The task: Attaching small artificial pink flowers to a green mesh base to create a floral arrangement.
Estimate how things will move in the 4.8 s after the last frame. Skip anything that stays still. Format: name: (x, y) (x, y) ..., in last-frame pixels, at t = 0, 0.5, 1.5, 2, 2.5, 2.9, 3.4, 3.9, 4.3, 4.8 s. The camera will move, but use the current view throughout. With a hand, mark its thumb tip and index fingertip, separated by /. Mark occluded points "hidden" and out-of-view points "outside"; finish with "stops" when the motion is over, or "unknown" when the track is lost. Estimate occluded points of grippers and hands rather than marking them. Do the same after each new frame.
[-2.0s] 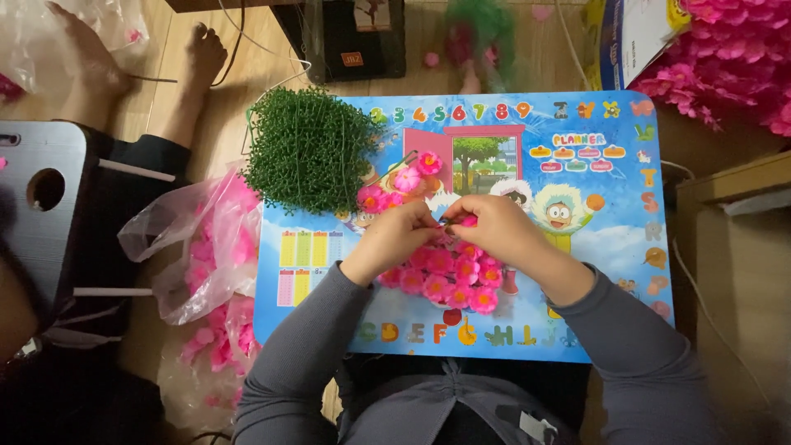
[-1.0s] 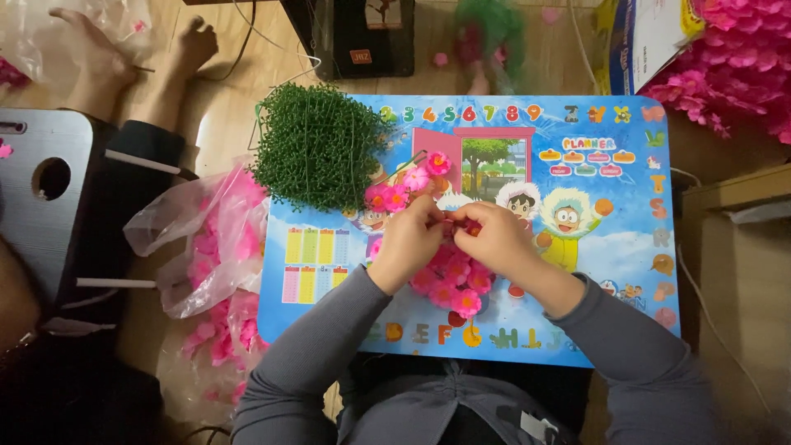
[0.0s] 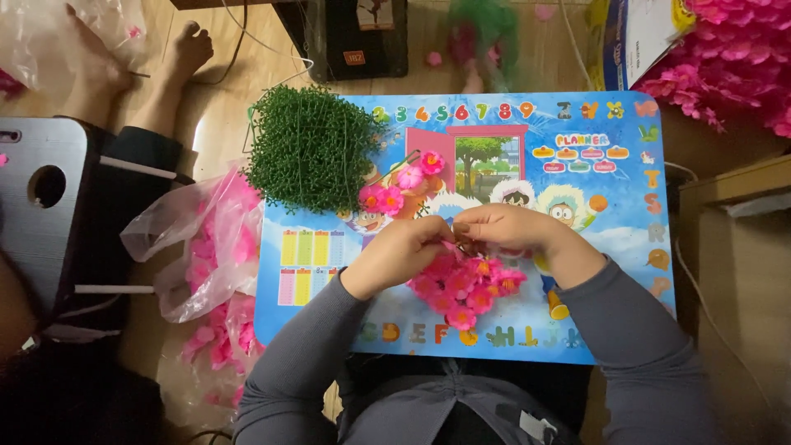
green mesh panel covered with pink flowers: (462, 276) (460, 271) (445, 270) (449, 267) (453, 269) (453, 271) (450, 268) (453, 261) (451, 254) (450, 252)
left hand: (439, 249)/(449, 238) (441, 253)/(441, 226) (438, 248)/(442, 230) (443, 250)/(439, 232) (441, 253)/(443, 240) (443, 250)/(437, 233) (443, 251)/(438, 237) (449, 253)/(444, 241) (447, 243)/(450, 235) (453, 236)/(467, 227)
right hand: (463, 227)/(457, 246) (455, 223)/(449, 238) (453, 241)/(438, 239) (454, 233)/(468, 252) (452, 241)/(463, 254) (458, 224)/(469, 254) (458, 240)/(459, 258) (471, 231)/(460, 241) (460, 229)/(455, 236) (466, 239)/(466, 240)

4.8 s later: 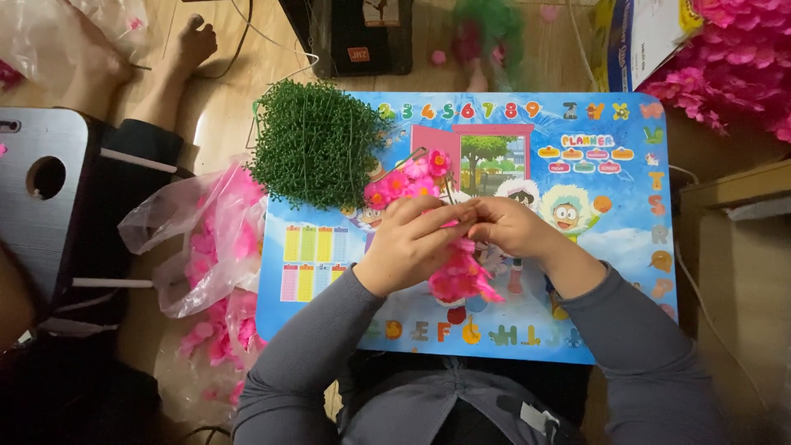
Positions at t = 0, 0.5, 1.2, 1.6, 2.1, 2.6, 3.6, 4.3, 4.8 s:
green mesh panel covered with pink flowers: (452, 250) (462, 253) (473, 280) (464, 265) (464, 265) (464, 265) (457, 249) stops
small pink flower: (438, 162) (438, 162) (436, 162) (470, 171) (458, 198) (453, 205) (470, 208) (472, 213) (473, 220)
left hand: (456, 233)/(470, 224) (453, 229)/(473, 223) (463, 252)/(473, 250) (466, 225)/(442, 182) (453, 212)/(448, 202) (446, 210)/(446, 202) (444, 232)/(449, 225) (444, 234)/(450, 229) (440, 240)/(449, 237)
right hand: (468, 237)/(468, 238) (481, 192)/(467, 221) (436, 173)/(438, 149) (467, 189)/(471, 158) (452, 210)/(458, 188) (460, 216)/(453, 180) (461, 240)/(462, 206) (478, 237)/(464, 213) (477, 240)/(463, 206)

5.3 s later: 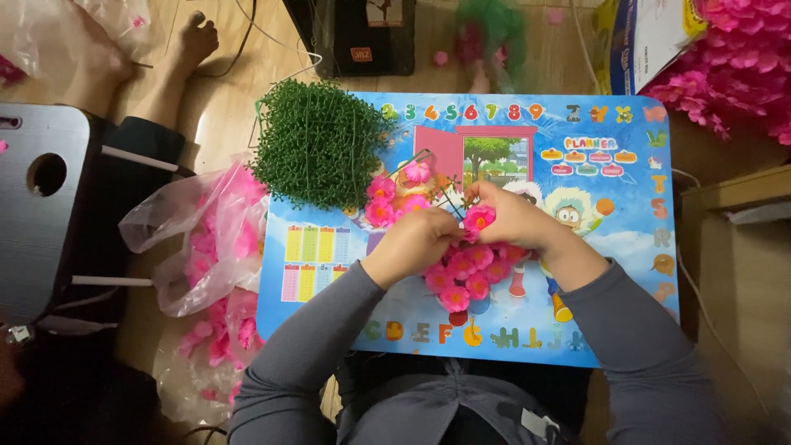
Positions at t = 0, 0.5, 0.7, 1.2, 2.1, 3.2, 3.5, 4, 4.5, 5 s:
green mesh panel covered with pink flowers: (462, 255) (459, 253) (461, 256) (468, 258) (480, 238) (479, 240) (479, 240) (473, 245) (472, 250) (470, 252)
small pink flower: (478, 221) (473, 218) (473, 221) (476, 222) (487, 194) hidden hidden hidden hidden hidden
small pale pink flower: (417, 173) (417, 173) (417, 173) (417, 173) (428, 179) (447, 206) (438, 197) (449, 201) (456, 203) (462, 205)
left hand: (445, 240)/(459, 238) (444, 241)/(455, 233) (441, 238)/(450, 234) (452, 245)/(460, 243) (423, 181)/(429, 179) (460, 217)/(455, 189) (447, 209)/(438, 203) (443, 212)/(445, 203) (445, 214)/(446, 208) (446, 213)/(446, 213)
right hand: (480, 241)/(466, 204) (477, 239)/(464, 204) (478, 244)/(463, 209) (480, 242)/(469, 206) (507, 206)/(482, 184) (460, 206)/(465, 211) (467, 197)/(475, 172) (467, 211)/(463, 191) (469, 212)/(457, 202) (460, 215)/(454, 201)

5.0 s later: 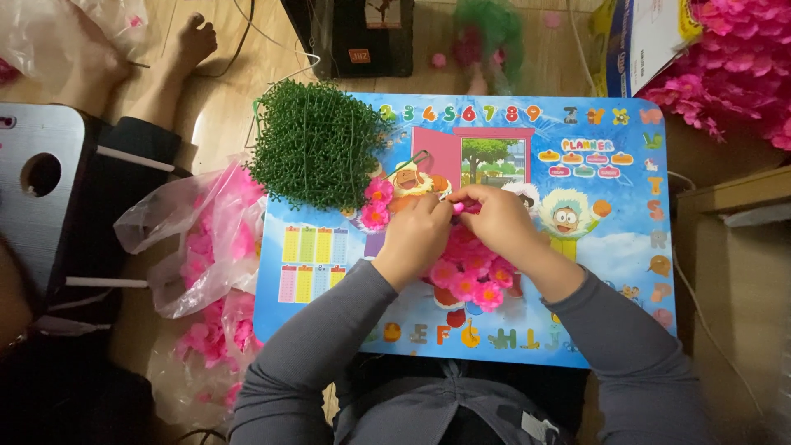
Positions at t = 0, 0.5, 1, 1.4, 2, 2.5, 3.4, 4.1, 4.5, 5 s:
green mesh panel covered with pink flowers: (467, 255) (469, 256) (473, 235) (474, 233) (475, 233) (478, 228) (473, 234) (470, 230) (466, 241) (467, 244)
small pink flower: (374, 216) (374, 216) (378, 216) (385, 215) (395, 216) (447, 221) (436, 211) (442, 206) (443, 215) (446, 223)
left hand: (444, 216)/(443, 216) (445, 214)/(449, 209) (370, 218)/(382, 206) (374, 217)/(379, 212) (398, 220)/(397, 218) (450, 217)/(446, 201) (447, 221)/(438, 209) (437, 216)/(437, 207) (435, 222)/(442, 213) (435, 228)/(441, 220)
right hand: (458, 217)/(452, 203) (461, 220)/(457, 203) (472, 202)/(462, 162) (459, 211)/(450, 182) (459, 218)/(447, 195) (458, 213)/(451, 218) (476, 200)/(474, 191) (460, 214)/(464, 207) (460, 221)/(464, 215) (461, 230)/(465, 217)

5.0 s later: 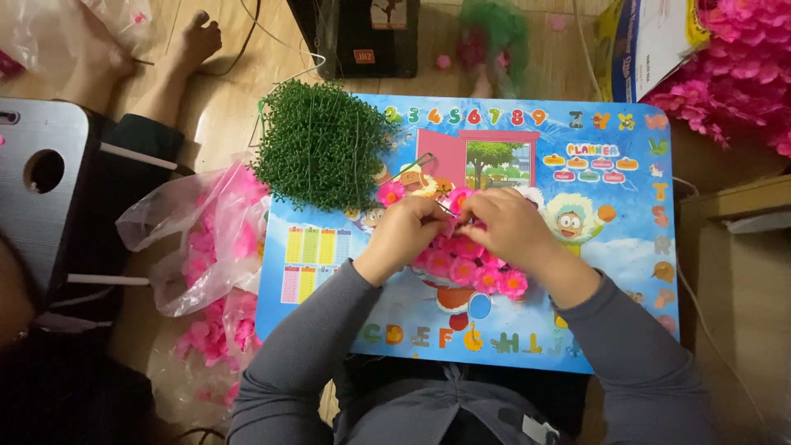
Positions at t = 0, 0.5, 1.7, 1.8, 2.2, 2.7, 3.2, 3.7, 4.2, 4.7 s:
green mesh panel covered with pink flowers: (471, 245) (467, 253) (454, 283) (454, 284) (466, 276) (474, 281) (470, 291) (465, 253) (456, 256) (456, 276)
small pink flower: (450, 224) (452, 230) (451, 252) (451, 252) (453, 227) (453, 239) (456, 241) (460, 242) (460, 234) (461, 231)
left hand: (439, 228)/(445, 221) (438, 232)/(447, 233) (438, 253)/(443, 252) (437, 254)/(443, 254) (447, 234)/(442, 227) (447, 237)/(447, 229) (452, 237)/(450, 229) (458, 235)/(457, 227) (459, 239)/(451, 234) (453, 233)/(454, 227)
right hand: (465, 231)/(468, 218) (460, 231)/(478, 227) (455, 263)/(472, 243) (454, 264)/(474, 242) (460, 238)/(479, 222) (455, 251)/(469, 223) (459, 239)/(459, 225) (463, 249)/(470, 236) (462, 240)/(467, 232) (457, 239)/(463, 227)

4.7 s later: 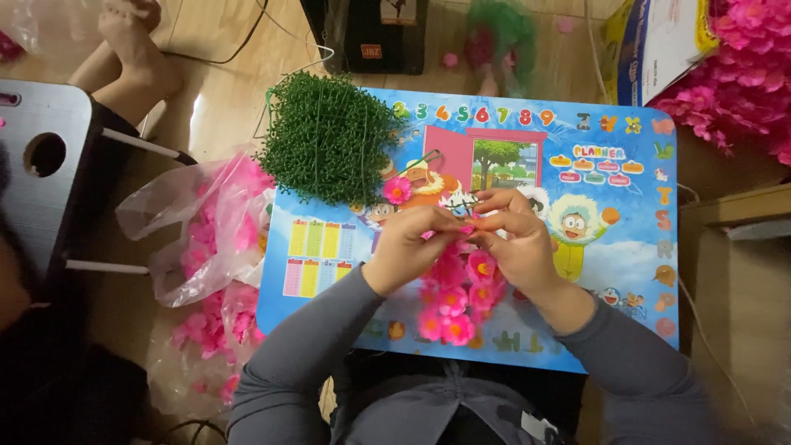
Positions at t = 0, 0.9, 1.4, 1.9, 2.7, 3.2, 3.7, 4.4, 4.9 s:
green mesh panel covered with pink flowers: (460, 274) (457, 255) (458, 247) (449, 218) (478, 255) (475, 257) (479, 262) stops
small pink flower: (397, 189) (397, 189) (397, 189) (397, 189) (398, 195) (432, 194) (463, 210) (460, 216) (438, 199)
left hand: (458, 230)/(460, 224) (459, 235)/(455, 225) (434, 208)/(450, 220) (450, 221)/(439, 205) (399, 202)/(398, 182) (422, 205)/(424, 187) (450, 221)/(461, 204) (456, 225)/(454, 213) (435, 207)/(434, 201)
right hand: (462, 237)/(468, 225) (468, 228)/(480, 225) (468, 241)/(460, 203) (469, 240)/(469, 203) (484, 206)/(479, 198) (472, 219)/(466, 214) (462, 222)/(469, 218) (465, 213)/(468, 215) (466, 208)/(468, 184)

